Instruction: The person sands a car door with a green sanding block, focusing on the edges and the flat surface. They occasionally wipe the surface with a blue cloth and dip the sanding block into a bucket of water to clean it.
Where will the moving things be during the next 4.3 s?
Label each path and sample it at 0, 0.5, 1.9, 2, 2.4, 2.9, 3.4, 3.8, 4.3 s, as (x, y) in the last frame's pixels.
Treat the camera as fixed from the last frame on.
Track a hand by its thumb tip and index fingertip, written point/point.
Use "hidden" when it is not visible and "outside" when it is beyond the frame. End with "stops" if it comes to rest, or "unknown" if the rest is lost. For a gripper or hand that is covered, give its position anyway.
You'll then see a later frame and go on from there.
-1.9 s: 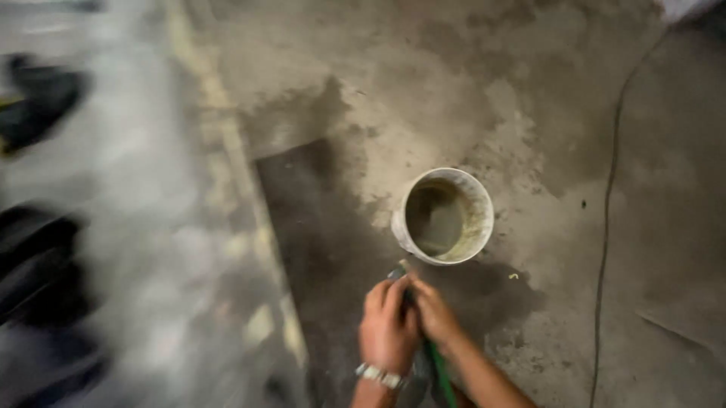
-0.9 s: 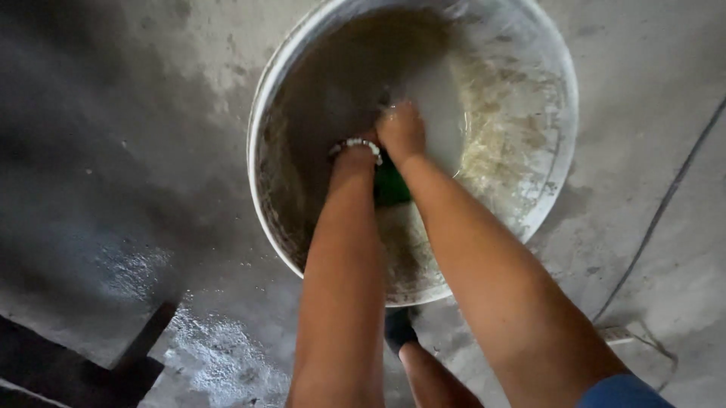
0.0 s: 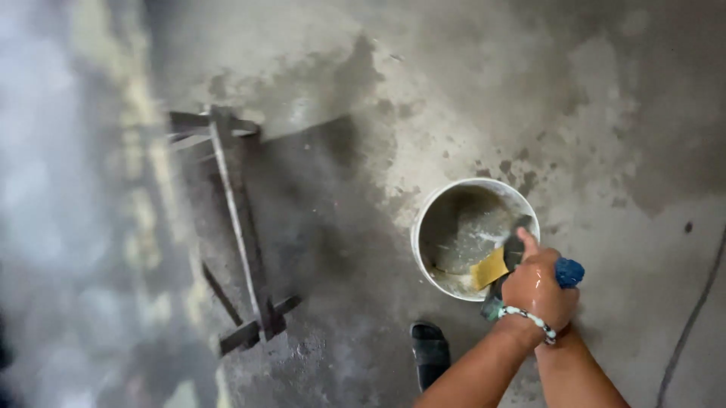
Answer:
green sanding block with sandpaper: (508, 266) (360, 354) outside outside outside outside outside outside outside
blue cloth: (566, 273) outside outside outside outside outside outside outside outside
left hand: (572, 293)/(558, 255) outside outside outside outside outside outside outside outside
right hand: (524, 266)/(515, 237) (377, 358)/(373, 315) outside outside outside outside outside outside outside

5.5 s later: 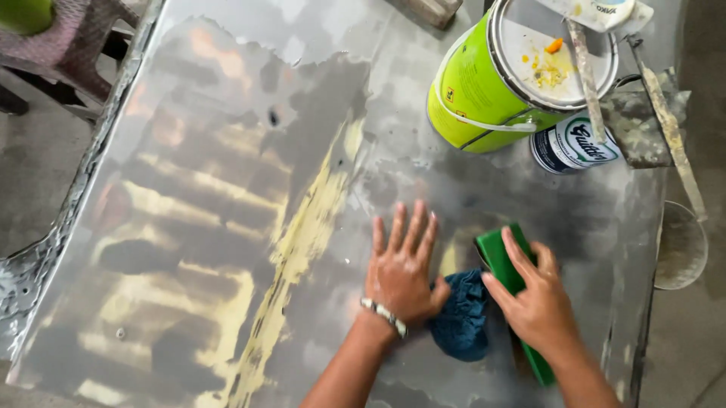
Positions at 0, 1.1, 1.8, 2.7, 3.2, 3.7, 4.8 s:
green sanding block with sandpaper: (521, 304) (459, 263) (440, 274) (397, 242) (438, 277) (479, 268) (555, 391)
blue cloth: (461, 315) (407, 277) (399, 328) (363, 358) (363, 311) (336, 273) (336, 273)
left hand: (443, 280)/(430, 213) (412, 287)/(392, 241) (393, 347)/(396, 327) (360, 370)/(350, 337) (361, 319)/(356, 287) (436, 220)/(414, 177) outside/(490, 369)
right hand: (486, 279)/(507, 228) (414, 247)/(424, 205) (391, 261)/(397, 218) (346, 227)/(365, 183) (392, 253)/(399, 211) (443, 243)/(455, 206) (516, 338)/(544, 304)

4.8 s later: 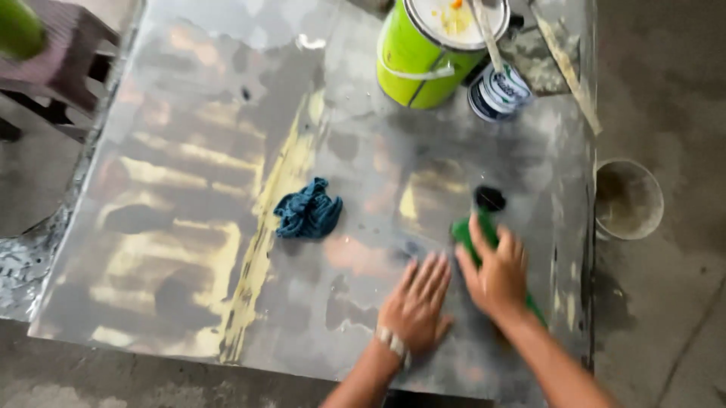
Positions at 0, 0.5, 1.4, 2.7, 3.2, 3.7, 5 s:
green sanding block with sandpaper: (497, 274) (458, 257) (445, 253) (502, 279) (585, 233) (603, 270) (628, 238)
left hand: (451, 312)/(442, 264) (365, 265)/(348, 230) (355, 263)/(349, 227) (433, 255)/(421, 217) (582, 206)/(575, 164) (620, 254)/(617, 214) (607, 198)/(610, 164)
right hand: (463, 241)/(480, 207) (413, 248)/(416, 211) (403, 241)/(408, 204) (457, 263)/(469, 227) (575, 195)/(595, 179) (613, 228)/(586, 227) (610, 212)/(621, 194)

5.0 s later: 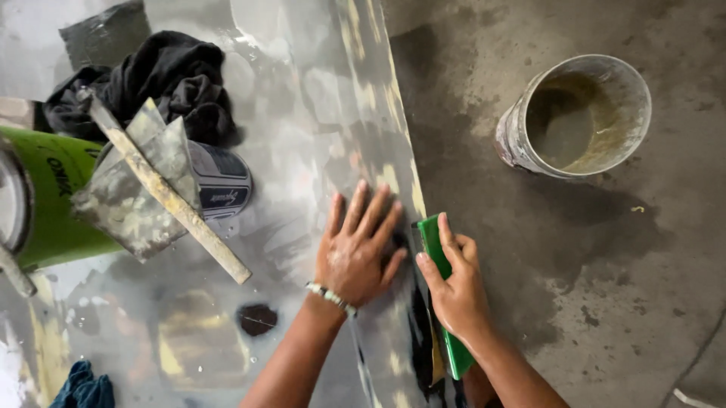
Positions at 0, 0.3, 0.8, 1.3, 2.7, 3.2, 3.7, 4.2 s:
green sanding block with sandpaper: (445, 295) (435, 263) (419, 227) (397, 269) (392, 255) (402, 335) (386, 235) (401, 326)
left hand: (399, 250)/(391, 199) (387, 269)/(381, 211) (371, 266)/(364, 205) (347, 263)/(352, 209) (339, 265)/(338, 216) (338, 264)/(334, 212) (335, 255)/(332, 204) (335, 262)/(332, 212)
right hand: (420, 258)/(442, 217) (400, 226)/(420, 183) (389, 197)/(403, 156) (368, 233)/(399, 195) (359, 234)/(390, 188) (362, 286)/(389, 235) (352, 216)/(381, 167) (359, 280)/(385, 227)

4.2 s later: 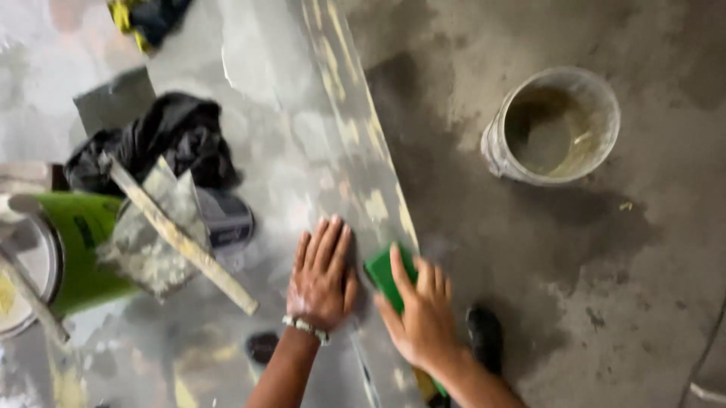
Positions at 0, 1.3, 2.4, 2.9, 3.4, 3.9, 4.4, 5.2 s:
green sanding block with sandpaper: (415, 321) (406, 276) (482, 347) (478, 357) (470, 349) (425, 318) (394, 250) (413, 324)
left hand: (350, 269)/(343, 224) (344, 253)/(341, 210) (402, 256)/(394, 211) (399, 247)/(388, 201) (409, 288)/(400, 238) (366, 273)/(364, 232) (353, 260)/(344, 219) (353, 262)/(344, 219)
right hand: (374, 283)/(392, 232) (368, 247)/(387, 197) (480, 303)/(460, 288) (468, 313)/(455, 287) (469, 310)/(450, 290) (388, 283)/(408, 239) (363, 232)/(384, 187) (373, 275)/(392, 230)

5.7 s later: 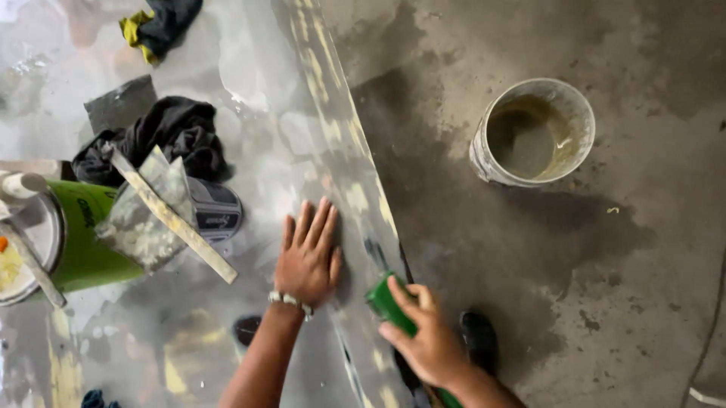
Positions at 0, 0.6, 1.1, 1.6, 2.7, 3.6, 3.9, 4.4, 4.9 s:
green sanding block with sandpaper: (416, 346) (438, 341) (432, 356) outside (219, 361) outside outside (167, 354) (174, 352)
left hand: (337, 251)/(331, 208) (389, 297)/(380, 247) (382, 322)/(375, 274) outside/(125, 399) outside outside outside/(116, 400) stops
right hand: (383, 326)/(393, 276) (412, 320)/(411, 279) (406, 328)/(405, 285) outside/(245, 407) (189, 343)/(174, 307) outside/(133, 405) outside/(105, 398) (137, 339)/(117, 306) (142, 328)/(125, 298)

